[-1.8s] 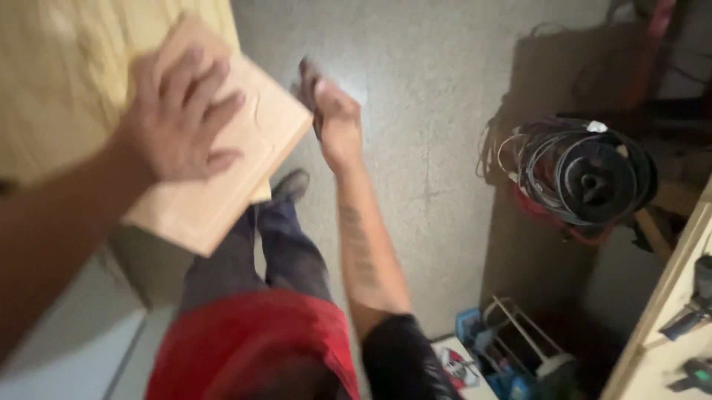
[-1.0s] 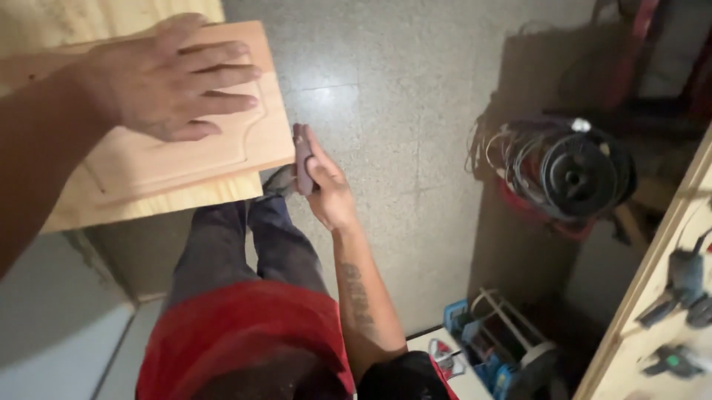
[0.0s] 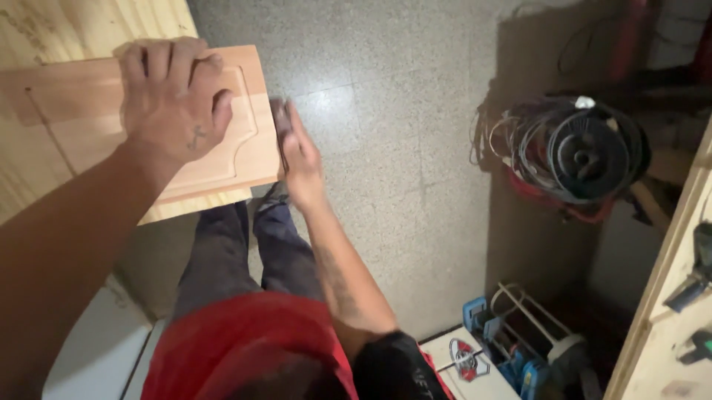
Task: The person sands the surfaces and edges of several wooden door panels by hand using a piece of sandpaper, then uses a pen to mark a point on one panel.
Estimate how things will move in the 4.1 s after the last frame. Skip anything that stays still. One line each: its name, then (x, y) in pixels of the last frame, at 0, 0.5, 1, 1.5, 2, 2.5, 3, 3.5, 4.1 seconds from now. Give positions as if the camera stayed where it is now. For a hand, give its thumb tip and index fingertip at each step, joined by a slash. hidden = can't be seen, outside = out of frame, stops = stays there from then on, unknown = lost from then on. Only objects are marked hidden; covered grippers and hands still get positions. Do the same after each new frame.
wooden door panel with routed groove: (139, 128) (135, 131) (144, 131) (144, 108) (130, 124) (137, 136) (134, 114) (139, 125) (142, 132)
dark folded sandpaper: (280, 128) (283, 186) (269, 75) (264, 50) (254, 135) (266, 151) (280, 147) (272, 152) (234, 34)
left hand: (222, 91)/(214, 68) (212, 81)/(203, 67) (228, 90)/(200, 65) (230, 88)/(207, 65) (209, 84)/(200, 62) (200, 87)/(194, 69) (193, 74)/(193, 57) (202, 93)/(198, 66) (207, 87)/(202, 69)
right hand: (290, 139)/(293, 111) (294, 166)/(277, 152) (266, 88)/(273, 62) (259, 91)/(266, 54) (250, 131)/(251, 94) (255, 147)/(257, 113) (272, 176)/(284, 148) (268, 159)/(276, 127) (233, 29)/(239, 36)

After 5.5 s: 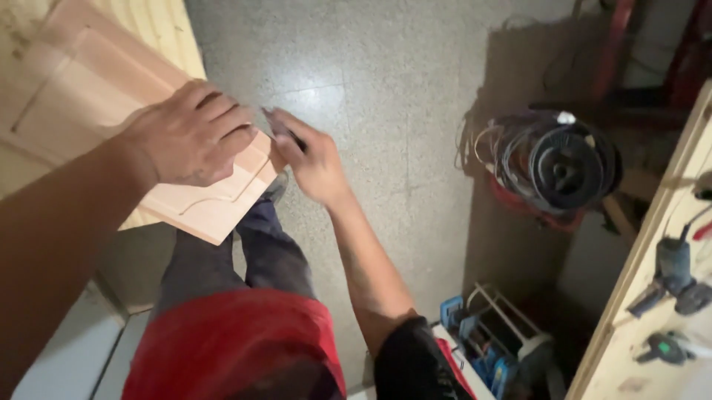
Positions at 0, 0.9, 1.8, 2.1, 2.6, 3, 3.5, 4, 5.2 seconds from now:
wooden door panel with routed groove: (136, 124) (184, 85) (181, 94) (182, 85) (180, 88) (181, 90) (182, 90) (181, 101) outside
dark folded sandpaper: (284, 130) (283, 195) (262, 108) (270, 23) (265, 6) (269, 0) (263, 96) (281, 167) hidden
left hand: (232, 153)/(245, 127) (224, 124)/(246, 88) (197, 80)/(169, 28) (195, 80)/(170, 29) (184, 80)/(157, 30) (182, 75)/(158, 30) (192, 85)/(165, 31) (183, 119)/(138, 69) unknown
right hand: (282, 133)/(269, 122) (275, 201)/(275, 180) (255, 97)/(262, 56) (262, 31)/outside (281, 8)/outside (269, 1)/outside (254, 96)/(267, 57) (274, 169)/(289, 143) (187, 219)/(187, 138)

